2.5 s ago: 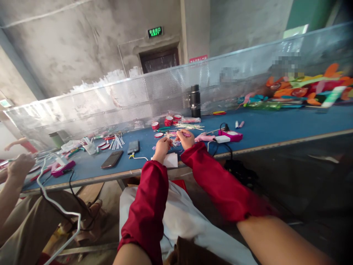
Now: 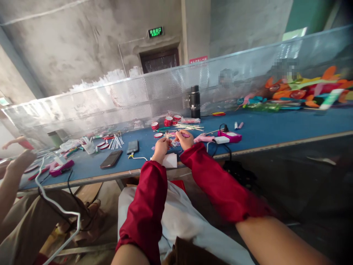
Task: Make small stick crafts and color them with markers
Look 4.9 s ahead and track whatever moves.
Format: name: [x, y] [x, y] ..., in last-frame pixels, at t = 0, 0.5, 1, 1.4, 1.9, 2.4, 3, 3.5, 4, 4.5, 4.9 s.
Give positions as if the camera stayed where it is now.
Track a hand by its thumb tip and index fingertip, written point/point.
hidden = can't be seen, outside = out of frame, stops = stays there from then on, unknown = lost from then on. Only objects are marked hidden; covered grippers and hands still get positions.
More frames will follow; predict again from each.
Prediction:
pink marker: [184, 135] [185, 135] [187, 133] [188, 124] [184, 130] hidden hidden hidden [186, 138] hidden hidden
yellow marker: hidden hidden hidden [183, 139] [183, 139] [183, 139] [183, 139] [183, 139] [186, 136] [190, 132] [185, 134]
right hand: [177, 132]/[177, 138] [177, 132]/[177, 138] [181, 128]/[180, 130] [192, 121]/[188, 122] [188, 135]/[189, 134] [185, 137]/[190, 138] [182, 139]/[187, 137] [182, 137]/[187, 135] unknown

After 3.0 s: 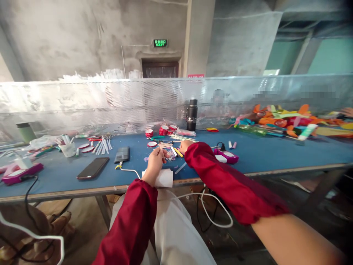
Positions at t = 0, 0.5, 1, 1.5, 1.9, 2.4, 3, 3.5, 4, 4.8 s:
yellow marker: [178, 152] [178, 152] [183, 151] [191, 149] [185, 150] [181, 152] [180, 153] [179, 153] [180, 153] [183, 150]
left hand: [163, 151]/[166, 153] [163, 150]/[166, 153] [162, 151]/[165, 153] [163, 151]/[166, 153] [166, 152]/[168, 155] [170, 154]/[170, 159] stops

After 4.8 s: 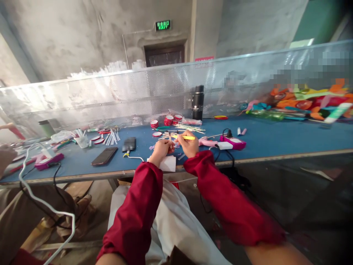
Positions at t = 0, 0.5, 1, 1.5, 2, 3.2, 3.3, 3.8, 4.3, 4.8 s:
wooden craft stick with dark tip: [170, 138] [171, 138] [170, 138] [170, 138] [170, 138] [170, 138] [170, 138] [170, 136] [174, 135] [177, 131]
left hand: [173, 142]/[174, 146] [174, 143]/[174, 146] [172, 142]/[174, 145] [172, 143]/[174, 145] [173, 142]/[174, 145] [172, 143]/[174, 146] [172, 143]/[174, 146] [172, 134]/[174, 136] [136, 129]/[134, 127] [134, 142]/[128, 138]
right hand: [178, 134]/[180, 139] [177, 135]/[180, 138] [178, 134]/[181, 139] [178, 134]/[181, 138] [178, 135]/[181, 139] [177, 135]/[180, 138] [177, 135]/[180, 138] [171, 138]/[175, 136] [175, 137]/[179, 136] [179, 136]/[182, 135]

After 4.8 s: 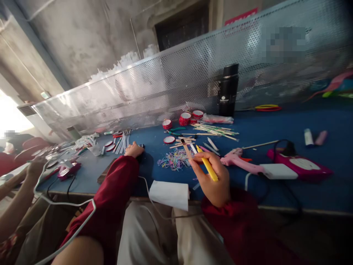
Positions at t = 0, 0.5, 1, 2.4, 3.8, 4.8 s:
yellow marker: [207, 164] [210, 164] [209, 164] [200, 164] stops
left hand: [142, 151]/[136, 146] [143, 150]/[137, 144] [130, 142]/[128, 138] [143, 151]/[142, 143] [131, 146]/[134, 144] [125, 143]/[128, 138]

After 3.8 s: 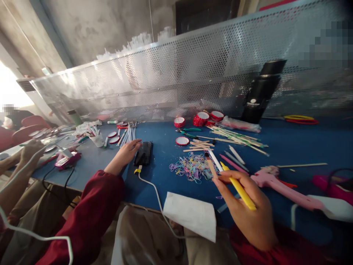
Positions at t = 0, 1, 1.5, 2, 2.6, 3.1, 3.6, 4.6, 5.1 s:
yellow marker: [238, 186] [238, 187] [237, 186] [238, 185] [233, 187] [239, 184] [250, 188] [234, 184] [226, 182]
wooden craft stick with dark tip: [211, 166] [211, 166] [211, 165] [211, 165] [206, 167] [205, 162] [207, 162] [203, 168] [204, 170]
left hand: [140, 144]/[142, 140] [134, 140]/[137, 133] [141, 148]/[144, 141] [135, 142]/[140, 140] [203, 176]/[209, 174] [215, 170]/[208, 175] [213, 173]/[211, 172] [218, 181]/[207, 181] [220, 182]/[207, 183]
right hand: [216, 178]/[221, 177] [215, 179]/[221, 176] [214, 179]/[220, 176] [215, 179]/[221, 176] [210, 178]/[216, 175] [224, 178]/[222, 172] [236, 175]/[234, 169] [224, 177]/[224, 181] [215, 176]/[216, 179]

